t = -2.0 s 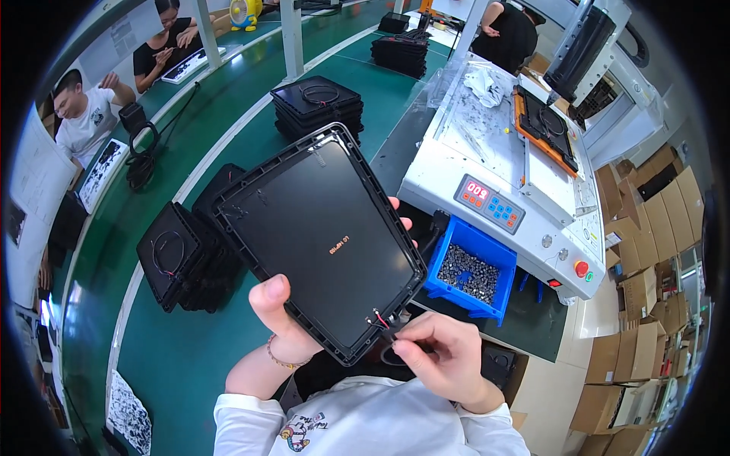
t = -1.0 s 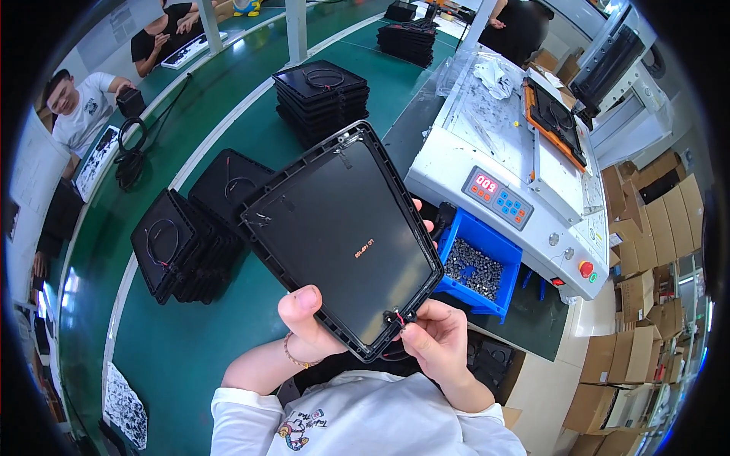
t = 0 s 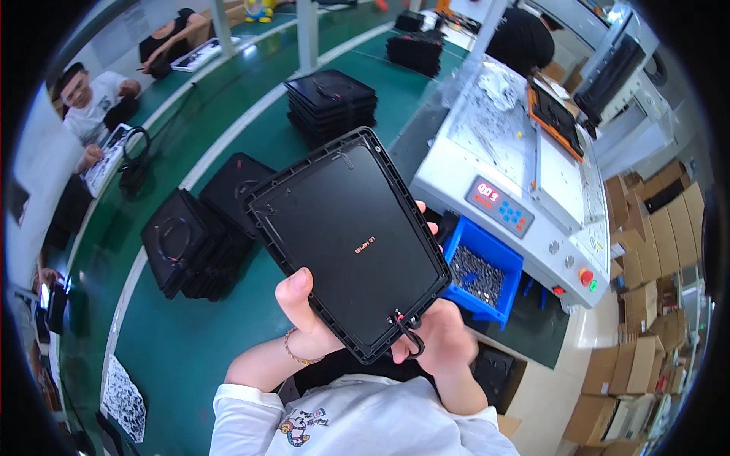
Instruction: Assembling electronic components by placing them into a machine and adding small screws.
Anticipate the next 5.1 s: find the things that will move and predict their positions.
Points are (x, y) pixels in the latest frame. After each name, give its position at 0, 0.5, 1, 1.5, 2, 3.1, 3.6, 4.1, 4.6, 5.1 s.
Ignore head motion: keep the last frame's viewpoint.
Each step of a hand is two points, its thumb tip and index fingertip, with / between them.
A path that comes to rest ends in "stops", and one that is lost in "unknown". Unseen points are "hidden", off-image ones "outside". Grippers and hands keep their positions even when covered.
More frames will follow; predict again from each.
black plastic panel housing with cable: (349, 243) (149, 388) (180, 421) (180, 421) hidden hidden hidden hidden hidden hidden
black plastic panel housing with cable: (331, 89) (331, 89) (331, 89) (331, 89) (326, 92) (396, 226) (396, 226) (401, 231) (400, 224) (481, 197)
small metal nut: hidden hidden hidden hidden hidden (402, 315) (411, 319) (416, 323) (415, 311) hidden
left hand: (284, 253)/(395, 193) (117, 399)/(121, 370) (142, 425)/(147, 412) (304, 102)/(286, 108) (297, 89)/(295, 97) (394, 258)/(369, 198) (391, 253)/(367, 196) (391, 255)/(370, 203) (385, 247)/(365, 201) (458, 231)/(465, 184)
right hand: (446, 326)/(408, 313) (561, 279)/(546, 274) (483, 286)/(482, 273) (470, 286)/(474, 281) (475, 274)/(478, 272) (419, 324)/(416, 314) (419, 322)/(423, 309) (420, 326)/(429, 315) (444, 310)/(471, 258) (456, 287)/(522, 164)

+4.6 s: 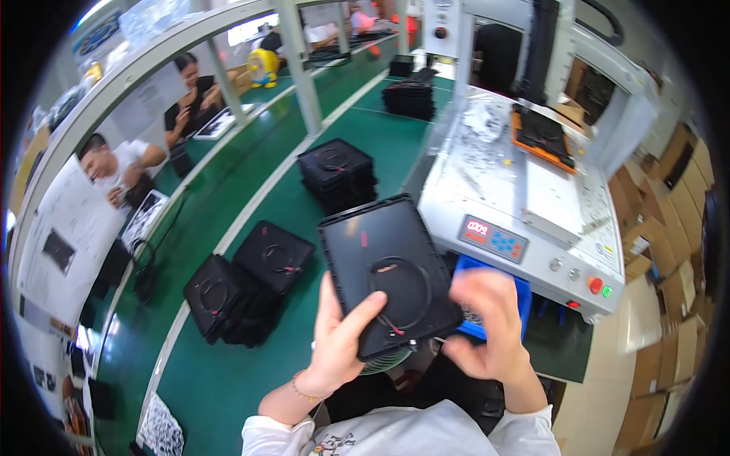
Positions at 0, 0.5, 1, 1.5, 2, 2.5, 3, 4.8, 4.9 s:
black plastic panel housing with cable: (543, 133) (543, 133) (543, 133) (543, 133) (547, 154) (549, 170) (478, 126) (512, 318) (506, 332)
black plastic panel housing with cable: (388, 274) (448, 241) (618, 207) (624, 228) (629, 231) (617, 213) (550, 162) (548, 145) (548, 145)
left hand: (381, 293)/(363, 258) (431, 274)/(441, 230) (518, 123)/(494, 123) (523, 125)/(505, 129) (544, 137)/(504, 131) (569, 181)/(524, 123) (510, 135)/(440, 70) (507, 362)/(512, 247) (500, 365)/(501, 255)
right hand: (438, 340)/(452, 293) (445, 320)/(493, 200) (608, 242)/(645, 197) (616, 258)/(645, 225) (620, 252)/(649, 226) (608, 229)/(638, 210) (519, 168)/(564, 143) (549, 318)/(544, 280) (548, 321)/(538, 284)

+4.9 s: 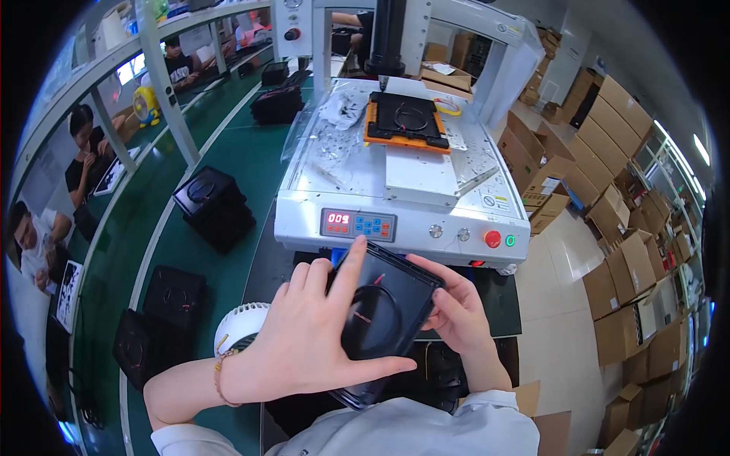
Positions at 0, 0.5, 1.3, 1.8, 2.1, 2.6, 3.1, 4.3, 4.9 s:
black plastic panel housing with cable: (376, 316) (356, 343) (265, 292) (249, 295) (253, 303) (259, 311) (275, 317) outside outside
left hand: (383, 350)/(346, 240) (290, 301)/(401, 320) (210, 311)/(296, 251) (227, 339)/(264, 243) (222, 337)/(266, 250) (221, 346)/(262, 256) (229, 354)/(285, 266) outside (156, 310)/(163, 297)
right hand: (434, 290)/(414, 256) (426, 286)/(409, 261) (486, 419)/(477, 412) (339, 371)/(336, 357) (337, 356)/(338, 359) (331, 355)/(336, 361) (333, 359)/(329, 351) (436, 264)/(430, 267) (391, 305)/(385, 295)

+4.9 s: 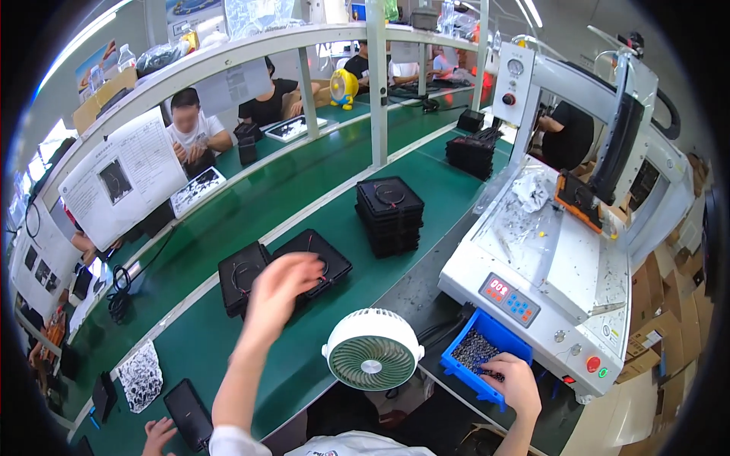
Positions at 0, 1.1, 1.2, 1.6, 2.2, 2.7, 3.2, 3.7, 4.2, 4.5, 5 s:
black plastic panel housing with cable: (579, 197) (579, 197) (579, 197) (579, 197) (579, 197) (579, 197) (579, 197) (579, 197) (579, 197) (579, 197) (589, 246)
black plastic panel housing with cable: (389, 195) (378, 195) (381, 194) (384, 235) (409, 288) (405, 284) (404, 289) (407, 284) (529, 303) (603, 327) (644, 347)
small metal nut: hidden hidden hidden (502, 347) (420, 361) (426, 362) (422, 366) hidden hidden hidden hidden
left hand: (297, 266)/(307, 259) (363, 202)/(356, 214) (361, 198)/(362, 210) (349, 262)/(361, 222) (411, 322)/(394, 271) (411, 321)/(394, 271) (412, 322)/(396, 275) (384, 297)/(395, 271) (447, 250)/(458, 247) (515, 212)/(514, 219) (572, 232)/(545, 205)
right hand: (483, 377)/(485, 366) (486, 360)/(490, 356) (492, 356)/(494, 353) (502, 348)/(502, 340) (423, 367)/(432, 355) (429, 371)/(432, 355) (425, 371)/(431, 360) (419, 359)/(470, 276) (491, 361)/(553, 279) (554, 372)/(613, 310) (605, 376)/(652, 338)

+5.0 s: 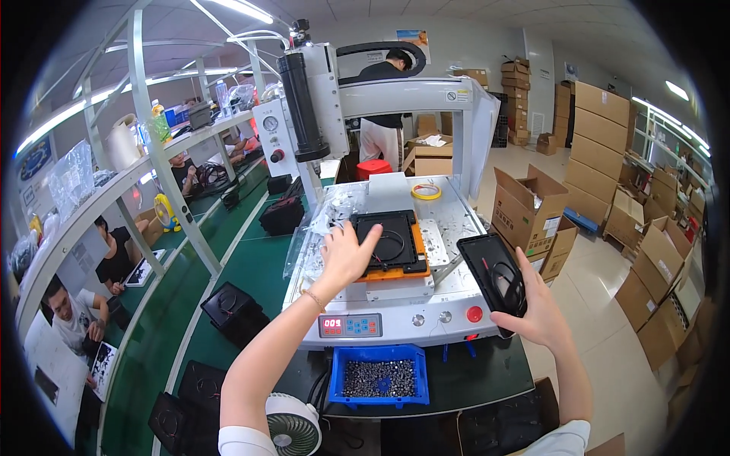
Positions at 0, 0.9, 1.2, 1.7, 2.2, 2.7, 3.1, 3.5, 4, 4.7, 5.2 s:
black plastic panel housing with cable: (384, 239) (311, 229) (278, 268) (286, 298) (314, 315) (369, 361) (347, 403) (345, 417) (337, 405) (254, 388) (261, 389)
black plastic panel housing with cable: (495, 277) (390, 235) (381, 239) (366, 228) stops
left hand: (379, 232)/(349, 225) (339, 222)/(280, 206) (305, 266)/(248, 238) (312, 303)/(257, 261) (343, 326)/(285, 266) (385, 405)/(338, 315) (275, 356)/(339, 375) (290, 382)/(368, 383) (314, 410)/(366, 399) (224, 403)/(270, 350) (238, 415)/(275, 354)
right hand: (492, 317)/(522, 248) (377, 261)/(417, 208) (351, 255)/(393, 210) (465, 258)/(465, 230) (494, 336)/(500, 299) (431, 339)/(411, 316) (425, 352)/(396, 337) (384, 392)/(366, 383) (397, 412)/(404, 408) (338, 443)/(330, 432) (332, 433)/(336, 437)

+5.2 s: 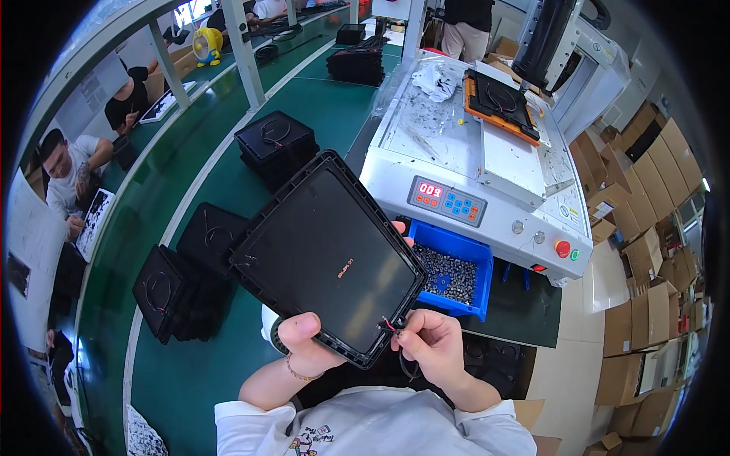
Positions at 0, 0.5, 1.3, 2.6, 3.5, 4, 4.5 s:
black plastic panel housing with cable: (328, 259) (344, 265) (229, 315) outside hidden hidden hidden
black plastic panel housing with cable: (275, 136) (275, 136) (275, 136) (275, 136) (273, 176) (341, 232) (327, 231)
small metal nut: hidden hidden hidden hidden (449, 267) (413, 308) (373, 311)
left hand: (311, 309)/(367, 209) (323, 305)/(384, 221) (176, 331)/(259, 248) (255, 163)/(252, 172) (227, 212)/(235, 174) (338, 251)/(306, 202) (332, 252)/(302, 204)
right hand: (398, 337)/(399, 342) (395, 335)/(395, 332) (498, 287)/(447, 279) (435, 282)/(434, 274) (457, 269)/(456, 258) (415, 314)/(415, 305) (382, 318)/(373, 303)

